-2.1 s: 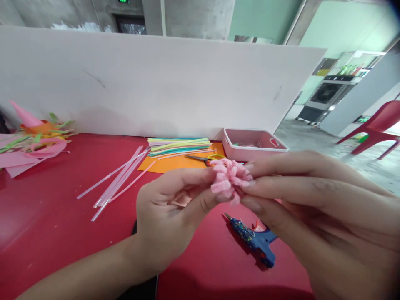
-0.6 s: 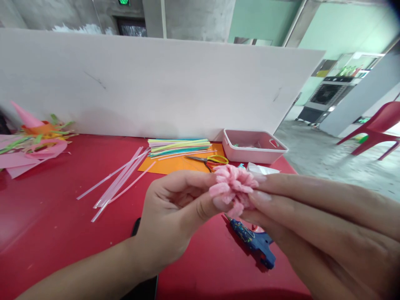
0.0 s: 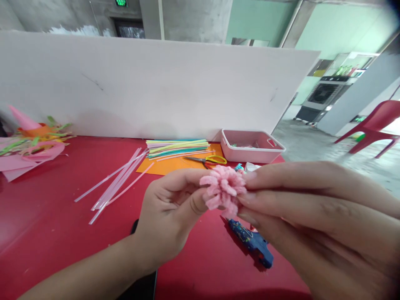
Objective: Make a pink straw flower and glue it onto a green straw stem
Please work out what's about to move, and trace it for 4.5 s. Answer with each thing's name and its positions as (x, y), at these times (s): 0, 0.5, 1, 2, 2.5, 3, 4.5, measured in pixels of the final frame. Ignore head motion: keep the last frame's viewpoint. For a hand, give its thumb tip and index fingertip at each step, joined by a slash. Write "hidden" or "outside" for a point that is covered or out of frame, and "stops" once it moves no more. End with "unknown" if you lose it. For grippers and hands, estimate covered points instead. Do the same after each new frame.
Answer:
pink straw flower: (223, 188) (220, 180) (225, 186) (232, 200) (236, 208) (226, 186) (228, 190)
left hand: (220, 193)/(224, 181) (222, 183)/(227, 180) (225, 189)/(223, 179) (234, 203)/(231, 193) (237, 208)/(242, 203) (224, 185)/(236, 194) (243, 203)/(234, 205)
right hand: (246, 223)/(239, 201) (235, 225)/(233, 192) (249, 224)/(235, 187) unknown

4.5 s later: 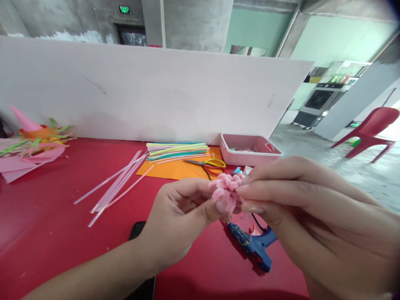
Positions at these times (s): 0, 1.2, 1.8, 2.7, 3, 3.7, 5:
pink straw flower: (227, 191) (226, 194) (231, 203) (230, 192) (229, 195) (224, 191) (223, 193)
left hand: (241, 202)/(233, 204) (238, 204)/(246, 198) (252, 228)/(264, 205) (246, 211)/(244, 185) (246, 209)/(245, 196) (227, 197)/(236, 202) (232, 198)/(239, 221)
right hand: (254, 195)/(241, 197) (250, 193)/(240, 197) (264, 205)/(246, 202) (247, 219)/(243, 203) (252, 211)/(239, 204) (251, 205)/(240, 194) (255, 201)/(246, 190)

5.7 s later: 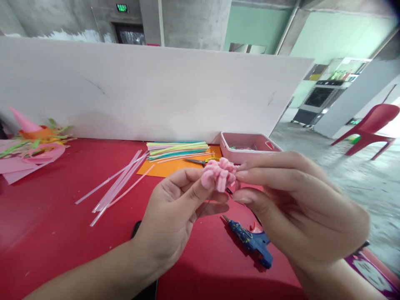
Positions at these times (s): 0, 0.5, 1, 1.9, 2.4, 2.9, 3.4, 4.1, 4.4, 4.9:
pink straw flower: (220, 174) (223, 175) (225, 178) (223, 176) (220, 173) (219, 172) (224, 178) (234, 185) (239, 189) (228, 172)
left hand: (216, 170)/(221, 180) (225, 178)/(224, 181) (229, 183)/(226, 191) (223, 177)/(226, 172) (220, 172)/(227, 179) (219, 170)/(226, 176) (230, 179)/(230, 178) (233, 195)/(241, 176) (235, 199)/(242, 183) (227, 185)/(226, 167)

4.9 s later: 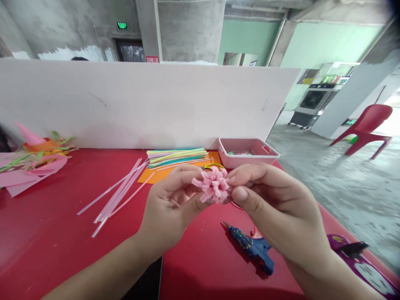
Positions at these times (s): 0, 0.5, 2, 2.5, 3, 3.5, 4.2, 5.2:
pink straw flower: (213, 184) (215, 181) (221, 185) (218, 185) (214, 184) (213, 179) (214, 180) (210, 173)
left hand: (215, 194)/(212, 180) (209, 180)/(211, 164) (217, 192)/(220, 171) (215, 194)/(221, 171) (212, 186)/(206, 152) (208, 175)/(211, 168) (210, 176)/(214, 173) (206, 173)/(210, 179)
right hand: (231, 193)/(232, 188) (228, 192)/(228, 191) (231, 183)/(224, 179) (225, 181)/(226, 190) (219, 182)/(212, 174) (226, 178)/(224, 176) (224, 180)/(226, 184) (222, 172)/(223, 182)

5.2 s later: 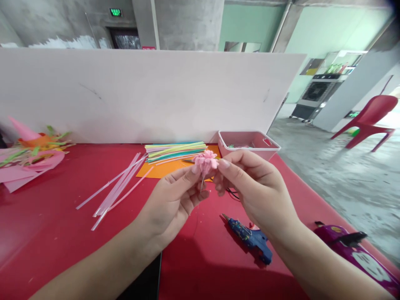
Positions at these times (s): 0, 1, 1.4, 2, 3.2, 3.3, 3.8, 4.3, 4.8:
pink straw flower: (206, 163) (210, 166) (211, 176) (203, 180) (206, 188) (207, 190) (219, 205) (221, 206) (224, 206)
left hand: (202, 163)/(206, 170) (206, 172)/(204, 162) (206, 188)/(207, 172) (204, 181)/(214, 172) (206, 195)/(208, 197) (206, 198)/(210, 201) (220, 208)/(231, 213) (219, 217)/(234, 224) (221, 216)/(233, 219)
right hand: (220, 161)/(220, 173) (222, 167)/(227, 181) (222, 184)/(231, 198) (221, 182)/(219, 199) (234, 207)/(222, 201) (234, 207)/(223, 202) (220, 217)/(232, 220) (217, 224)/(233, 219) (224, 219)/(236, 216)

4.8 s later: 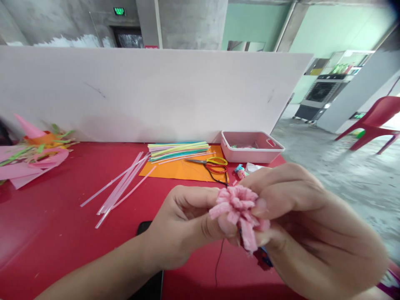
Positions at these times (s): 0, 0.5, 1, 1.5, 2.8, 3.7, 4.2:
pink straw flower: (238, 209) (224, 188) (230, 192) (232, 197) (223, 191) (225, 182) (223, 185)
left hand: (234, 219)/(249, 223) (222, 199)/(226, 214) (228, 206)/(236, 219) (233, 208)/(244, 227) (221, 198)/(223, 239) (225, 193)/(225, 186) (228, 192)/(226, 197)

